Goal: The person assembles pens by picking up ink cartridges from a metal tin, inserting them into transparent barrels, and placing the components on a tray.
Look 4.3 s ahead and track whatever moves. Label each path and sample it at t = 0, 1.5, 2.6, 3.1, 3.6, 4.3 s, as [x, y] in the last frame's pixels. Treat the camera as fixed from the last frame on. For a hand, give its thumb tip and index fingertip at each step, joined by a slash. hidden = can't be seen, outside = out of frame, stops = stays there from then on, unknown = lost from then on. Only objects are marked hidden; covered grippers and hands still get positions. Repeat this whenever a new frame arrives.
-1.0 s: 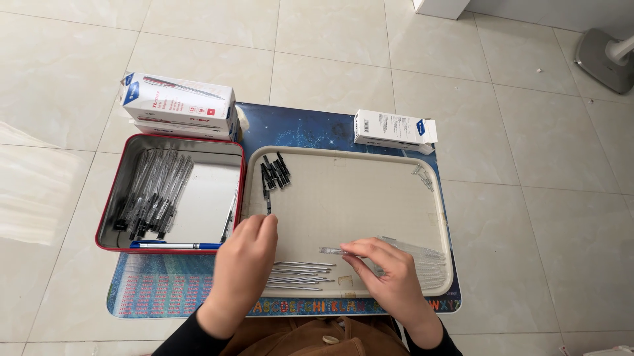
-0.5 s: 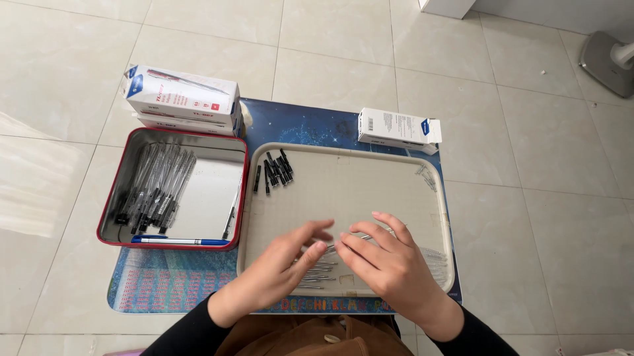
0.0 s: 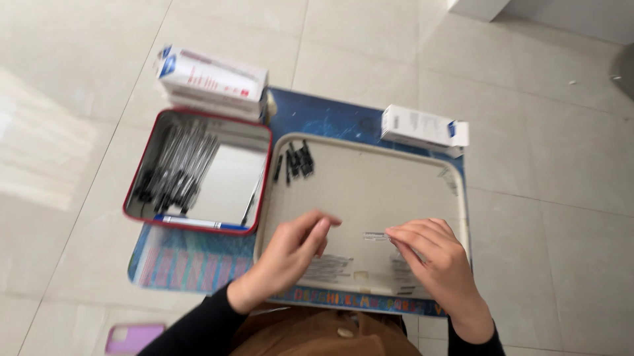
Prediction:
clear pen barrel: [392, 237] [484, 255] [522, 280] [439, 239] [431, 237] [432, 238]
thin ink cartridge: hidden hidden [280, 314] [269, 322] [313, 241] [311, 247]
left hand: [326, 222]/[340, 227] [271, 307]/[271, 268] [275, 326]/[264, 327] [256, 321]/[259, 320] [297, 246]/[300, 250] [209, 199]/[194, 196]
right hand: [395, 239]/[388, 236] [479, 240]/[476, 265] [516, 276]/[517, 268] [436, 242]/[429, 225] [438, 243]/[431, 228] [464, 225]/[466, 215]

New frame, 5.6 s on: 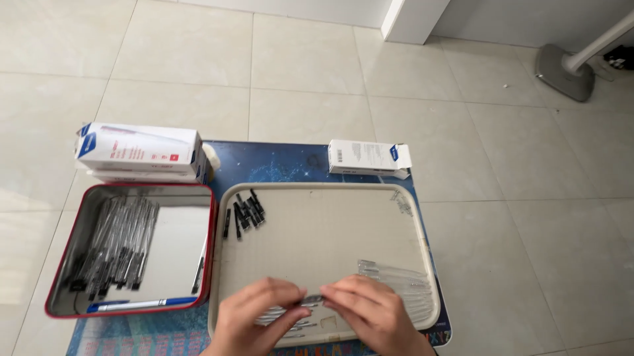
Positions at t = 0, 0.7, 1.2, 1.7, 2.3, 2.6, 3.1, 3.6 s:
clear pen barrel: [332, 299] [328, 291] [327, 290] [329, 294] [331, 298] [336, 295] [341, 290] [338, 294]
black pen clicker: [308, 300] [307, 291] [306, 290] [308, 293] [309, 298] [298, 294] [260, 251] [237, 242]
left hand: [310, 314]/[304, 296] [300, 297]/[295, 295] [300, 295]/[296, 295] [298, 297]/[298, 297] [304, 304]/[297, 303] [290, 295]/[285, 304] [255, 276]/[256, 283] [267, 273]/[267, 247]

